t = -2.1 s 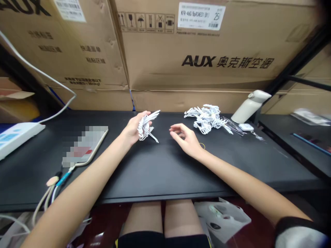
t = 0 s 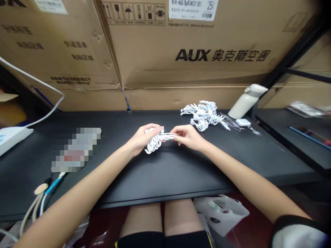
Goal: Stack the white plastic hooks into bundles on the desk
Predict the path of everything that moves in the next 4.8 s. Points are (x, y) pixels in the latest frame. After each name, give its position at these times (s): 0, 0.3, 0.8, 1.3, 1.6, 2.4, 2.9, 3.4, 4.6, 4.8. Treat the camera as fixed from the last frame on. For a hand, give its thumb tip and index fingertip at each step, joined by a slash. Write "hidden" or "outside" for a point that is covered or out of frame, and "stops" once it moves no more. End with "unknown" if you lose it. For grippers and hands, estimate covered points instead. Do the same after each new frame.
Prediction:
bundle of white plastic hooks: (156, 141) (156, 142) (157, 142) (157, 143) (146, 130) (156, 142) (158, 141) stops
single white plastic hook: hidden hidden hidden hidden (154, 134) (176, 122) (171, 133) hidden hidden hidden
left hand: (165, 128)/(164, 130) (167, 132)/(164, 129) (167, 134)/(166, 130) (170, 138)/(168, 132) (152, 116)/(153, 116) (165, 130)/(166, 126) (167, 132)/(165, 127) (167, 131)/(163, 128) (170, 136)/(168, 131) (169, 137)/(168, 129)
right hand: (170, 138)/(169, 139) (170, 140)/(169, 141) (168, 138)/(168, 143) (161, 152)/(165, 145) (167, 130)/(165, 132) (180, 128)/(181, 129) (178, 140)/(178, 142) (175, 140)/(172, 143) (165, 147)/(167, 142) (170, 137)/(170, 135)

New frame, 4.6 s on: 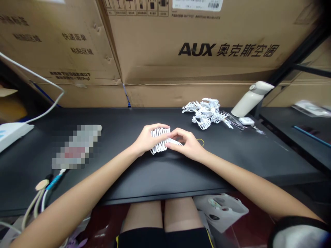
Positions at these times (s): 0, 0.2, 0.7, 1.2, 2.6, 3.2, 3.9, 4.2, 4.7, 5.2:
bundle of white plastic hooks: (161, 140) (161, 138) (166, 141) (166, 141) (167, 143) (164, 140) (162, 138) (162, 139) (162, 143) (160, 138)
left hand: (171, 134)/(170, 129) (171, 135)/(169, 126) (173, 146)/(171, 127) (175, 146)/(172, 126) (175, 155)/(171, 147) (173, 143)/(170, 143) (170, 133)/(172, 134) (171, 134)/(173, 134) (173, 137)/(174, 139) (169, 132)/(171, 133)
right hand: (167, 145)/(168, 140) (171, 135)/(171, 133) (172, 145)/(172, 134) (174, 141)/(174, 134) (171, 152)/(173, 139) (175, 138)/(171, 129) (171, 140)/(169, 137) (171, 139)/(171, 136) (170, 143)/(171, 141) (179, 136)/(177, 132)

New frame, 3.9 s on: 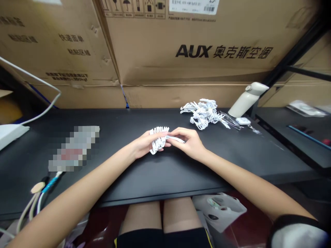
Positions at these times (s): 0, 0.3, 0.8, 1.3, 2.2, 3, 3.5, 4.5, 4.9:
yellow rubber band: (197, 143) (197, 143) (197, 143) (197, 143) (181, 127) (169, 130) (169, 131) (177, 125) (180, 123)
left hand: (168, 133)/(170, 135) (169, 135)/(171, 135) (171, 138)/(172, 139) (167, 133)/(169, 133) (164, 129)/(167, 128) (170, 133)/(172, 130) (167, 129)/(173, 132) (166, 132)/(169, 135) (162, 128)/(165, 130)
right hand: (169, 141)/(167, 138) (169, 139)/(169, 136) (168, 144)/(169, 142) (177, 137)/(175, 133) (185, 126)/(188, 126) (171, 142)/(170, 136) (171, 141)/(171, 138) (171, 138)/(169, 131) (181, 128)/(180, 110)

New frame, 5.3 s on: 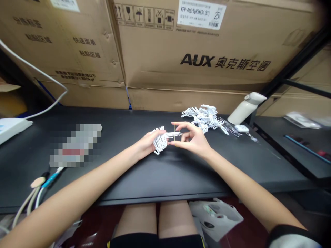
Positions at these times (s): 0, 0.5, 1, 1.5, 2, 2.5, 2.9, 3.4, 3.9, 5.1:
bundle of white plastic hooks: (161, 141) (162, 141) (161, 139) (157, 133) (158, 134) (158, 136) (157, 136) (160, 140) (162, 145) (165, 146)
yellow rubber band: (175, 132) (168, 139) (166, 139) (164, 139) (166, 137) (165, 138) (163, 138) (169, 137) (177, 136) (177, 139)
left hand: (166, 132)/(168, 134) (169, 134)/(171, 135) (167, 131)/(168, 129) (159, 124)/(160, 125) (161, 125)/(161, 127) (161, 127)/(162, 129) (159, 126)/(161, 128) (165, 130)/(166, 132) (168, 137)/(172, 141) (174, 150)/(171, 142)
right hand: (173, 145)/(178, 133) (168, 150)/(167, 134) (167, 144)/(170, 140) (166, 143)/(168, 146) (168, 138)/(166, 137) (168, 144)/(165, 146) (166, 150)/(160, 151) (170, 142)/(166, 142) (184, 132)/(180, 133) (178, 131)/(176, 128)

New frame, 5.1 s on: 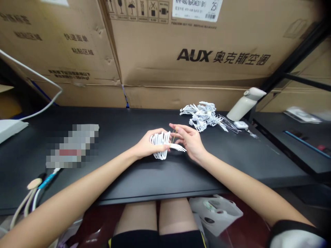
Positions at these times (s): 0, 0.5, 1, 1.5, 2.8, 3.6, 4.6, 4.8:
bundle of white plastic hooks: (162, 145) (165, 143) (164, 138) (166, 137) (170, 143) (175, 146) (174, 143) (174, 142)
left hand: (171, 148)/(169, 140) (170, 152)/(169, 137) (172, 151)/(164, 135) (171, 149)/(164, 138) (168, 149)/(171, 135) (170, 146)/(170, 148) (167, 144)/(168, 143) (164, 140)/(168, 137)
right hand: (175, 129)/(173, 126) (161, 155)/(159, 134) (159, 146)/(160, 141) (162, 146)/(163, 138) (168, 144)/(168, 133) (169, 139)/(168, 138) (172, 134)/(170, 133) (172, 136)/(172, 131)

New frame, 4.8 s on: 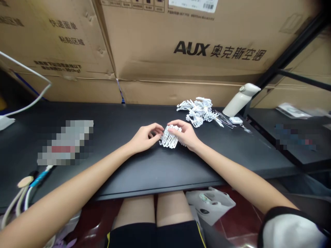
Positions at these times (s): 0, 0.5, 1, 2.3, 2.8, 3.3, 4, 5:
bundle of white plastic hooks: (170, 138) (164, 138) (165, 137) (169, 127) (205, 135) (210, 134) stops
bundle of white plastic hooks: hidden hidden hidden hidden (184, 105) (184, 105) (167, 108) (157, 109)
left hand: (161, 136)/(164, 132) (162, 136)/(159, 131) (162, 136)/(162, 132) (157, 127)/(159, 125) (157, 128)/(157, 128) (157, 128)/(157, 129) (157, 127)/(156, 125) (158, 132)/(158, 113)
right hand: (168, 131)/(168, 127) (162, 149)/(161, 139) (167, 135)/(168, 136) (175, 129)/(176, 126) (215, 136)/(212, 135) (195, 102)/(194, 101) (167, 110)/(166, 107) (164, 114)/(162, 115)

